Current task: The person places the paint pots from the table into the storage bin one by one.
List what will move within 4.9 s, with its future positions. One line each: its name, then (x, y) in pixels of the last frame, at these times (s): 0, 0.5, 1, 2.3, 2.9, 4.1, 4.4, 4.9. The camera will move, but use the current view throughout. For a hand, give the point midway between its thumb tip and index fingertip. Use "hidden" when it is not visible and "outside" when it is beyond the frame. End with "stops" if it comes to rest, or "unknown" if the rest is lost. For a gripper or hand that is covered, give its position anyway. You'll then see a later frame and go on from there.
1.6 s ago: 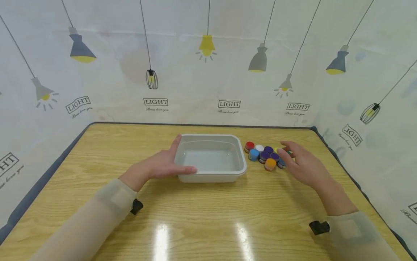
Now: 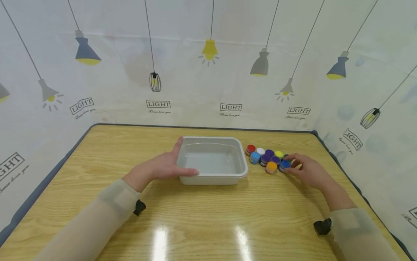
blue-lidded paint pot: (285, 166) (287, 170) (283, 161) (228, 150) (211, 146) (193, 154) stops
right hand: (280, 163) (282, 168) (277, 160) (227, 150) (211, 147) (194, 153) (193, 155) (191, 153)

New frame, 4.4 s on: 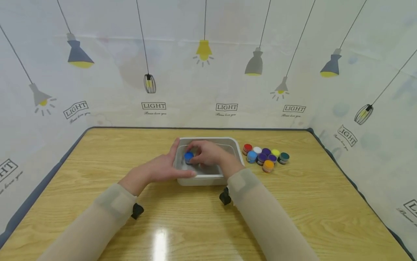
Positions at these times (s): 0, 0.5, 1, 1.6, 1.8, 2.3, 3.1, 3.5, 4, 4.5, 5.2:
right hand: (190, 156) (187, 153) (187, 153) (187, 153) (187, 153) (187, 154) (196, 144) (219, 138) (251, 142) (266, 157) (267, 163)

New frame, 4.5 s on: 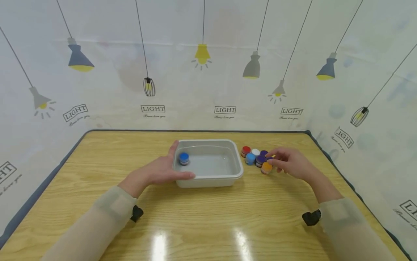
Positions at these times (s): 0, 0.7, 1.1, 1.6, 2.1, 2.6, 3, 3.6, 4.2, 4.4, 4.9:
orange-lidded paint pot: (267, 168) (266, 168) (267, 168) (266, 170) (266, 170) (264, 168) (259, 159) (240, 153) (217, 153) (210, 153) (191, 157)
right hand: (264, 159) (266, 165) (265, 165) (265, 166) (264, 168) (262, 167) (257, 158) (237, 153) (217, 153) (210, 153) (192, 157)

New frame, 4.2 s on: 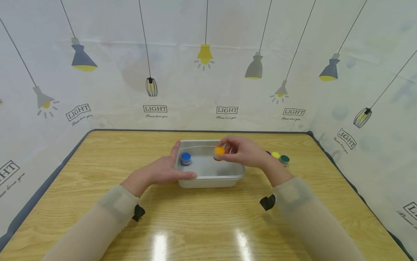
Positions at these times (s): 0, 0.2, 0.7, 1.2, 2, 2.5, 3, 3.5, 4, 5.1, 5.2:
orange-lidded paint pot: (219, 153) (212, 154) (193, 157) (187, 162) stops
right hand: (219, 153) (212, 153) (194, 157) (189, 161) (188, 164) (187, 164) (187, 163) (192, 157) (227, 146) (282, 154) (283, 155)

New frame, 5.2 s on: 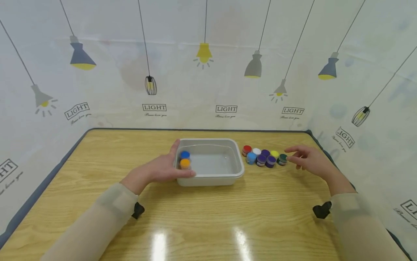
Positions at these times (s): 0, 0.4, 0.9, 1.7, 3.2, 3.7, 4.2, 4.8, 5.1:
dark green-lidded paint pot: (282, 159) (283, 159) (283, 160) (282, 152) (204, 154) (189, 156) (190, 158) (187, 167) (186, 168)
right hand: (282, 153) (281, 155) (279, 157) (280, 150) (206, 153) (192, 155) (192, 157) (190, 165) (189, 167)

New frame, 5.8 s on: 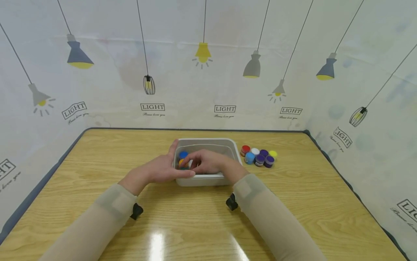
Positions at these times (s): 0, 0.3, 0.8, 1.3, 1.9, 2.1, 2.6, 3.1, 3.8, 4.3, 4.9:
right hand: (187, 168) (186, 168) (186, 167) (186, 167) (213, 144) (230, 140) (260, 143) (271, 144) (273, 151) (270, 151) (275, 151)

